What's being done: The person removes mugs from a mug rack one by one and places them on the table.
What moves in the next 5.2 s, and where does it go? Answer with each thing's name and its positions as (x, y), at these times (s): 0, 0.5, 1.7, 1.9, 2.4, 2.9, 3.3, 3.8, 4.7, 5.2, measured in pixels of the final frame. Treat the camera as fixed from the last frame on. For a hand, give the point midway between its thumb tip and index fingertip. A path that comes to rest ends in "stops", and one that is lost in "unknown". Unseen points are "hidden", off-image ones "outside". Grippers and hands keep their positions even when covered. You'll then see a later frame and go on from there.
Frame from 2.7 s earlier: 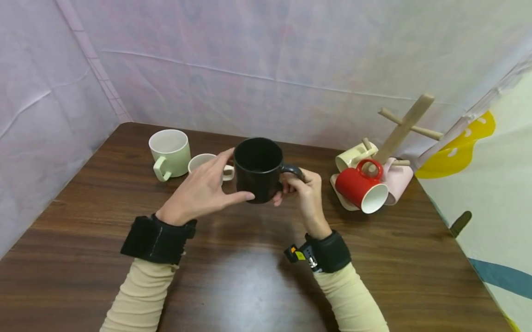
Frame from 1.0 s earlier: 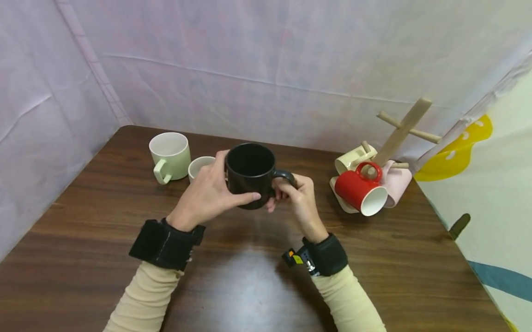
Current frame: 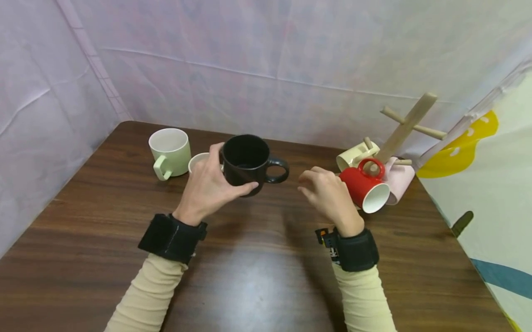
black mug: (245, 164) (250, 168) (257, 177) (256, 178) stops
left hand: (241, 166) (246, 170) (249, 179) (248, 179) (243, 179) (242, 174) (238, 179) (239, 190) (243, 192) (254, 196)
right hand: (297, 184) (299, 186) (296, 184) (297, 184) (298, 184) (298, 184) (298, 184) (297, 185) (298, 184) (321, 176)

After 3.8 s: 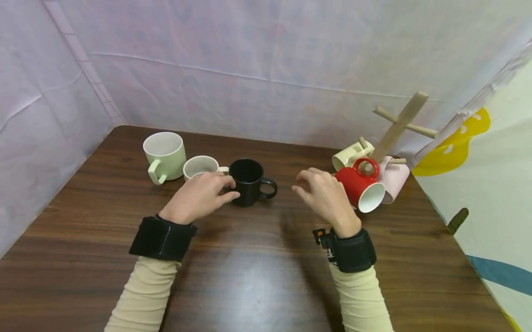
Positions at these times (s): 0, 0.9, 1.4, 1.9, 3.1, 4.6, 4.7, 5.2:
left hand: (235, 192) (238, 195) (249, 198) (262, 209) (277, 227) (270, 218) (269, 217) (259, 207)
right hand: (293, 186) (294, 185) (316, 177) (359, 172) (364, 188) (365, 185) (367, 184) (366, 180)

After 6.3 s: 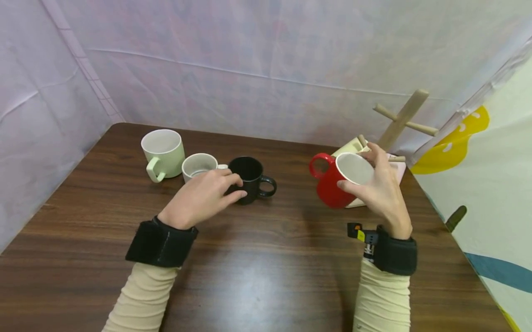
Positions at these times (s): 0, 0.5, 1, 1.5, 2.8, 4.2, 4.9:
red mug with white inside: (342, 180) (322, 181) (306, 186) (284, 191) (278, 197) (268, 183) (230, 173)
left hand: (241, 192) (228, 182) (220, 178) (235, 189) (250, 198) (237, 187) (201, 184)
right hand: (350, 163) (326, 166) (307, 171) (285, 178) (275, 182) (301, 162) (307, 161)

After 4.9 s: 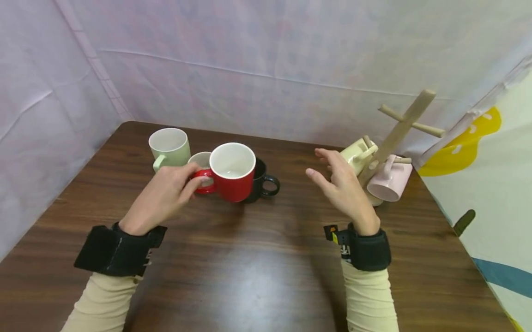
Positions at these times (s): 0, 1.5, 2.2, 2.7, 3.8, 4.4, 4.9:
red mug with white inside: (233, 172) (140, 187) (143, 189) (141, 188) (148, 184) stops
left hand: (205, 182) (115, 206) (119, 206) (121, 206) (169, 177) (236, 183) (264, 197)
right hand: (310, 161) (314, 165) (312, 178) (311, 184) (314, 183) (320, 181) (321, 182)

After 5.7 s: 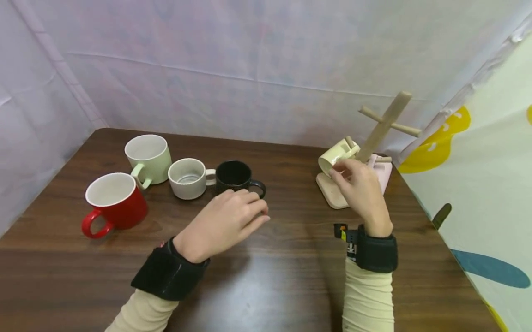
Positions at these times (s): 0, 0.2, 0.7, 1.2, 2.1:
left hand: (265, 217) (276, 232) (290, 254) (296, 264) unknown
right hand: (329, 171) (349, 166) (366, 166) (394, 172) unknown

